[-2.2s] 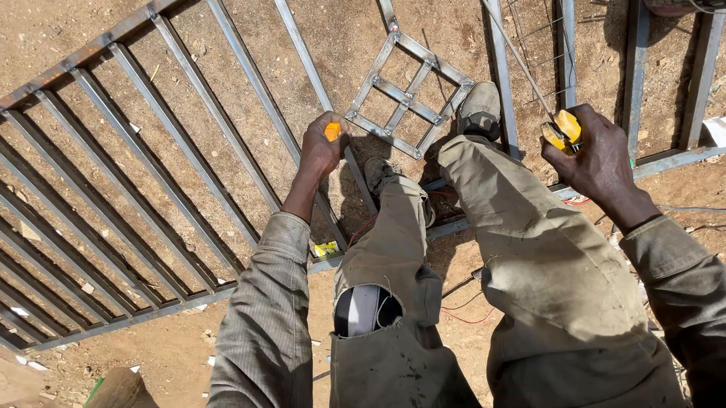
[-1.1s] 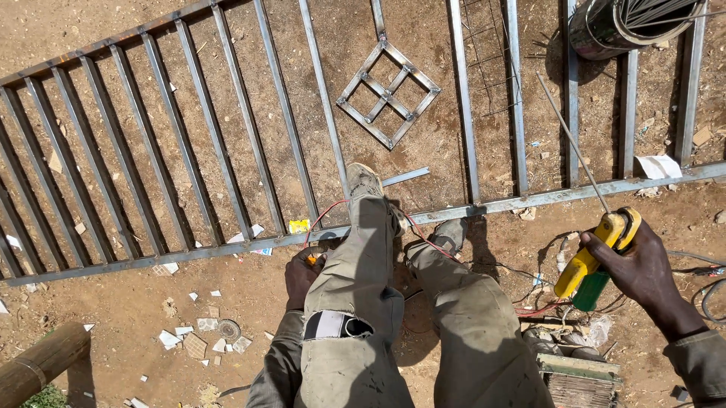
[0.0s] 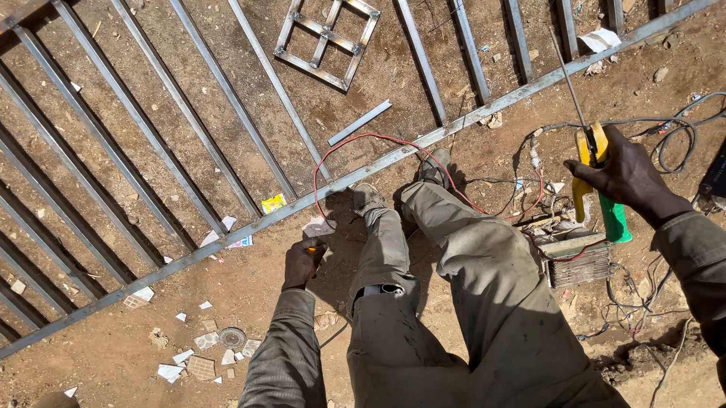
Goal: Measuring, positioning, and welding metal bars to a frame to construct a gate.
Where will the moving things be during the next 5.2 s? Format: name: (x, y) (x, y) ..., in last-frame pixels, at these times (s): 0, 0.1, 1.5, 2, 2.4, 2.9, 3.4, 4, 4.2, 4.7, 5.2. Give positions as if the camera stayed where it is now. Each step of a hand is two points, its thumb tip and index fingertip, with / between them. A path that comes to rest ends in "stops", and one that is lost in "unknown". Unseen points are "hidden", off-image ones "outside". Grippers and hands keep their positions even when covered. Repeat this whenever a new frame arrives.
yellow and green welding electrode holder: (594, 159) (615, 152) hidden (526, 22) (506, 27) (516, 28) (505, 33) (491, 40) (491, 40) hidden hidden
orange tape measure: (313, 249) (310, 253) (427, 102) (427, 133) (428, 156) (422, 135) (432, 131) (442, 118) (472, 91) (474, 94) (468, 97)
left hand: (326, 246)/(324, 243) (321, 250)/(317, 247) (432, 107)/(430, 107) (438, 167)/(432, 172) (434, 154)/(431, 155) (429, 132)/(425, 129) (422, 125)/(422, 116) (410, 129)/(404, 118) (383, 128)/(376, 111) (365, 129)/(355, 120) (370, 122)/(353, 113)
right hand: (569, 166)/(601, 150) (587, 160)/(621, 145) unknown

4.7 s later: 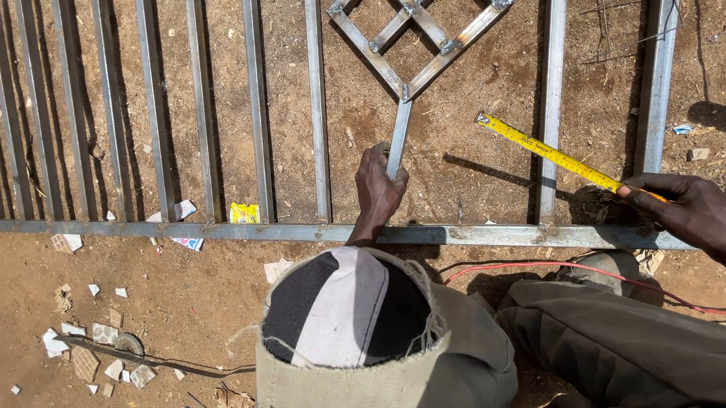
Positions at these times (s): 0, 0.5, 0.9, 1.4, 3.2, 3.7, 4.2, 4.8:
yellow and green welding electrode holder: hidden hidden hidden hidden hidden hidden (583, 197) (531, 191)
orange tape measure: (649, 197) (631, 198) (632, 201) (633, 194) (586, 175) (586, 175) (586, 175) hidden
short square steel bar: (396, 153) (406, 157) (405, 160) (404, 158) (410, 155) stops
left hand: (399, 169)/(389, 147) (414, 161)/(394, 136) stops
right hand: (623, 191)/(621, 191) (607, 194)/(605, 197) (607, 198)/(606, 202) (610, 189)/(609, 194) unknown

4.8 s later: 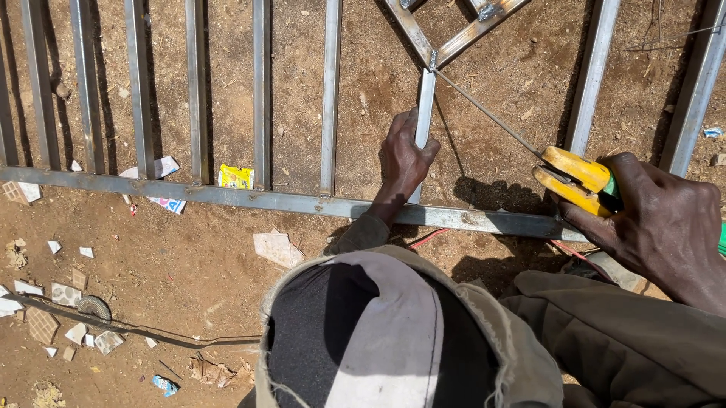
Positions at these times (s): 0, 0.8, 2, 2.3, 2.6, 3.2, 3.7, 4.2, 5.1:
yellow and green welding electrode holder: (581, 184) (603, 156) (602, 144) (586, 158) (583, 170) (574, 177) (569, 184) (580, 182) (621, 175)
short square steel bar: (422, 134) (424, 133) (425, 132) (424, 132) (424, 133) (423, 131) (423, 132) (422, 133) (421, 114)
left hand: (435, 139)/(415, 110) (436, 138)/(414, 108) (437, 136)/(417, 107) (439, 137)/(421, 107) (437, 136)/(415, 105) (436, 136)/(418, 107) (434, 134)/(413, 105) (436, 138)/(417, 109) (423, 130)/(406, 101)
right hand: (566, 207)/(611, 184) (583, 185)/(635, 155) (580, 174)/(632, 153) (574, 186)/(632, 162) (569, 193)/(625, 177) (565, 203)/(611, 176) (563, 209)/(595, 172) (571, 207)/(611, 182) (601, 199)/(649, 174)

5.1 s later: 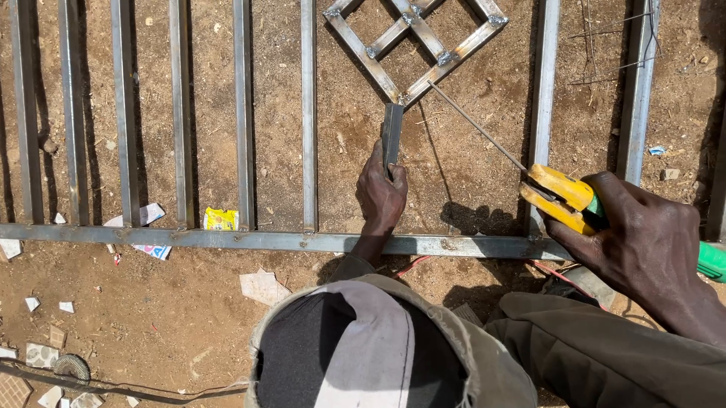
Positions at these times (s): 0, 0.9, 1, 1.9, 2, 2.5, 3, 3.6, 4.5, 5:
yellow and green welding electrode holder: (565, 199) (565, 204) (564, 205) (558, 203) (558, 203) (562, 205) (580, 204) (574, 204) (557, 207) (555, 206)
short square steel bar: (390, 153) (392, 172) (395, 174) stops
left hand: (393, 167)/(376, 142) (399, 152)/(386, 164) (402, 154)/(389, 161) (408, 149)/(395, 159) (407, 149)/(397, 162) (404, 148)/(401, 162) (409, 149)/(399, 157) (411, 150)/(397, 156) (408, 149)/(396, 163) (408, 149)/(396, 163)
right hand: (552, 222)/(588, 197) (555, 224)/(586, 197) (557, 223)/(588, 202) (552, 225)/(578, 195) (553, 222)/(578, 194) (554, 227)/(591, 204) (574, 219)/(598, 196) (565, 218)/(596, 204) (548, 216)/(568, 190) (543, 217)/(568, 192)

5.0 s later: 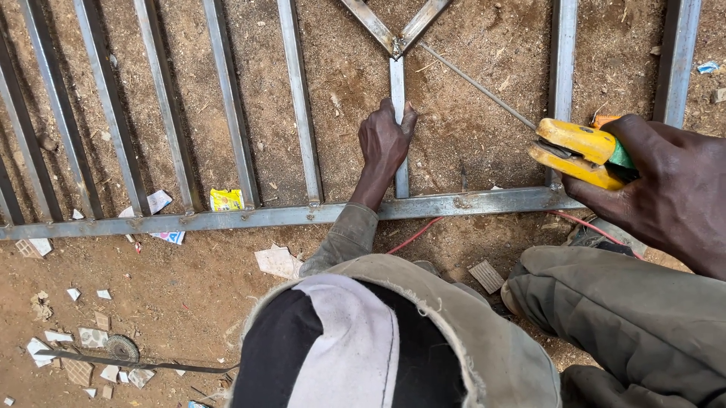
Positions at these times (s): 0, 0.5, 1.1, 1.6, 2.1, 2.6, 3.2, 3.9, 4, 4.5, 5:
yellow and green welding electrode holder: (582, 153) (575, 157) (557, 154) (552, 156) (556, 156) (550, 157) (550, 156) (551, 153) (549, 153) (543, 155) (541, 151)
left hand: (410, 103)/(397, 120) (409, 105)/(395, 116) (407, 105)/(395, 115) (406, 105)/(396, 112) (407, 105)/(397, 111) (404, 119)/(393, 126) (406, 104)/(393, 116) (405, 105)/(395, 115) (406, 107)/(394, 118) (405, 104)/(395, 116) (413, 109)/(393, 132)
right hand: (568, 167)/(598, 134) (560, 177)/(601, 139) (549, 174)/(586, 148) (552, 174)/(578, 148) (536, 180)/(586, 152) (551, 175)/(583, 154) (531, 179)/(573, 147) (543, 184)/(578, 148) (540, 181)/(575, 148) (535, 178)/(567, 142) (537, 175)/(569, 144)

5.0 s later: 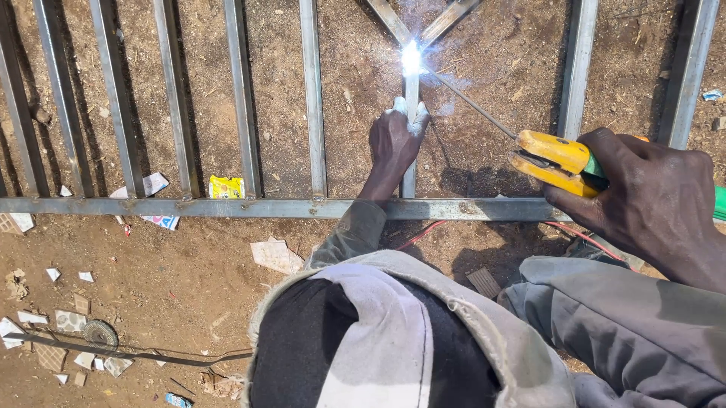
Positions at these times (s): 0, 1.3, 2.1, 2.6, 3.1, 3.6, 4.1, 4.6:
left hand: (428, 113)/(406, 134) (427, 116)/(405, 127) (417, 140)/(416, 130) (425, 115)/(402, 117) (424, 128)/(402, 128) (424, 168)/(401, 164) (424, 166)/(403, 165) (423, 168)/(400, 159)
right hand: (553, 185)/(587, 157) (536, 182)/(576, 156) (535, 191)/(595, 171) (532, 191)/(582, 156) (560, 189)/(570, 176) (538, 190)/(594, 158) (548, 189)/(581, 143) (545, 186)/(580, 154)

